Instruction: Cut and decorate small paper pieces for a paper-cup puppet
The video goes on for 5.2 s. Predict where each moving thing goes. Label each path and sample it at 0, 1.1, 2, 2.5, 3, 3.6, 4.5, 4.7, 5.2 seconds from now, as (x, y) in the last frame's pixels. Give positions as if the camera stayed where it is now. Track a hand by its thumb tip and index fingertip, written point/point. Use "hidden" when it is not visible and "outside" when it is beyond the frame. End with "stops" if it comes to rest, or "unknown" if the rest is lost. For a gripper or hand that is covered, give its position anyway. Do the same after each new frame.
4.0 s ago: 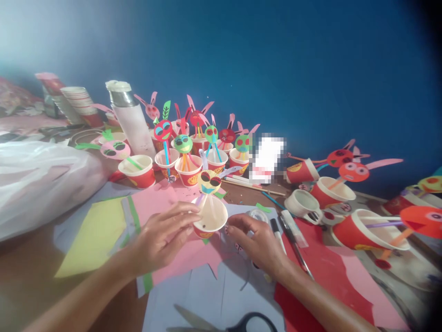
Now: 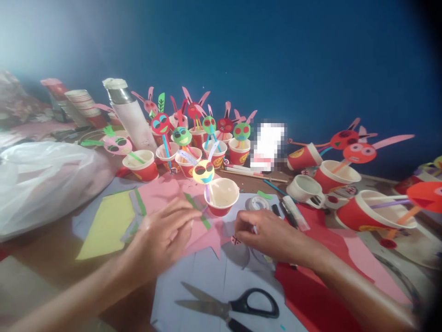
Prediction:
small pink patterned paper cutout: (235, 241) (199, 220) (206, 215) (206, 214) (206, 212) (206, 211) (203, 213) stops
left hand: (191, 221)/(204, 218) (201, 219)/(197, 224) (204, 212)/(201, 217) (205, 213)/(203, 214) (204, 211)/(206, 206) (204, 213)/(206, 209) (205, 213)/(203, 206) (205, 212)/(203, 204) (204, 211)/(204, 201)
right hand: (243, 233)/(243, 239) (223, 234)/(221, 239) (222, 243)/(218, 248) (219, 239)/(210, 239) (219, 236)/(212, 234) (220, 236)/(210, 232) (234, 223)/(219, 215) (237, 216)/(221, 208) (234, 216)/(221, 206)

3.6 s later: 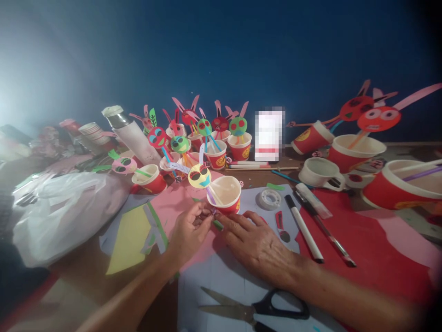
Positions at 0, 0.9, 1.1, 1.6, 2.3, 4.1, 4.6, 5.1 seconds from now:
red paper-cup puppet with yellow face: (224, 194) (222, 194) (223, 194) (222, 193) (221, 193) (223, 172) (219, 166) (218, 170)
small pink patterned paper cutout: (213, 214) (211, 216) (210, 216) (209, 216) (208, 215) (200, 184) (194, 177) hidden
left hand: (212, 216)/(213, 212) (213, 216)/(211, 209) (212, 215)/(210, 207) (212, 214)/(210, 204) (202, 211)/(209, 212) (216, 164)/(219, 150) (212, 159)/(220, 147) (206, 165)/(223, 145)
right hand: (231, 237)/(222, 234) (242, 222)/(225, 216) (243, 215)/(226, 209) stops

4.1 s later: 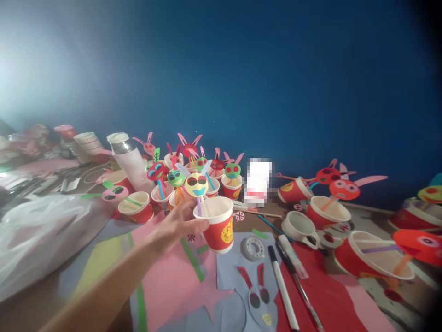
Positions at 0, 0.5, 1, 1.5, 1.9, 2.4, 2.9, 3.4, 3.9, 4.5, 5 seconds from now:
red paper-cup puppet with yellow face: (215, 222) (211, 215) (211, 222) (221, 232) (228, 235) (249, 209) (235, 209) (229, 203) (236, 207) (229, 211) (225, 212)
left hand: (210, 221)/(214, 199) (208, 217)/(215, 197) (202, 226)/(218, 199) (214, 241)/(221, 211) (221, 249)/(229, 215) (207, 233)/(211, 201) (204, 270)/(209, 276) (201, 246)/(209, 249) (210, 226)/(213, 227) (212, 229)/(207, 233) (209, 231)/(207, 235)

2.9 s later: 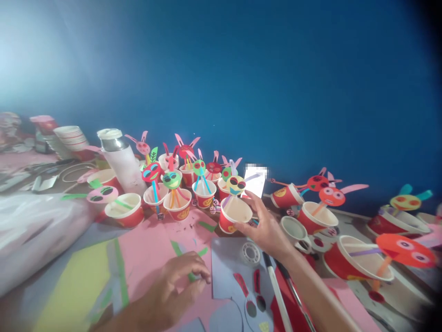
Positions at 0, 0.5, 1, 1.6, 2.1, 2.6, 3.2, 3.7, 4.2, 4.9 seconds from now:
red paper-cup puppet with yellow face: (235, 214) (230, 208) (236, 212) (229, 216) (225, 217) (211, 219) (209, 217) stops
larger green paper scrap: hidden hidden hidden hidden hidden (194, 293) (191, 284) (190, 276) (186, 277) (220, 290)
left hand: (203, 280)/(208, 287) (199, 254)/(207, 257) (206, 232)/(208, 233) (207, 235)/(203, 240) (206, 237)/(203, 242) (188, 300)/(185, 301) (189, 285)/(185, 289) (183, 279)/(184, 282) (184, 273)/(188, 277) (214, 286)/(215, 282)
right hand: (235, 222)/(245, 189) (230, 217)/(241, 185) (236, 220)/(245, 187) (228, 223)/(237, 192) (223, 226)/(233, 192) (208, 227)/(216, 196) (207, 226)/(213, 196) (210, 226)/(211, 196) (209, 225)/(212, 197) (224, 290)/(226, 306)

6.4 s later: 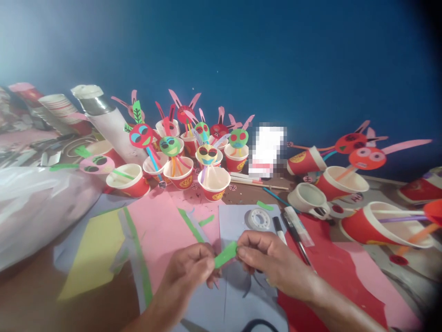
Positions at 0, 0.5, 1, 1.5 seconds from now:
larger green paper scrap: (226, 255) (212, 285) (195, 260) (198, 259)
left hand: (212, 254)/(214, 271) (222, 277)/(231, 291) (200, 256)/(199, 265) (203, 259)/(203, 266)
right hand: (237, 249)/(243, 262) (233, 280)/(234, 291) (213, 227)/(208, 230) (209, 219)/(206, 219)

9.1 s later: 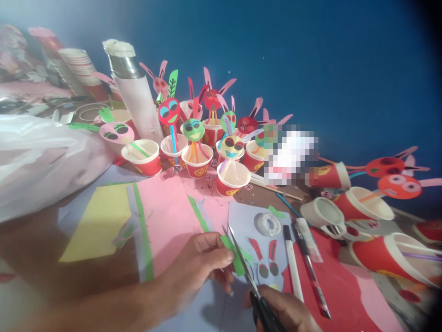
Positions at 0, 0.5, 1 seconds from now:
left hand: (238, 256)/(231, 264) (235, 251)/(229, 267) (236, 255)/(233, 274)

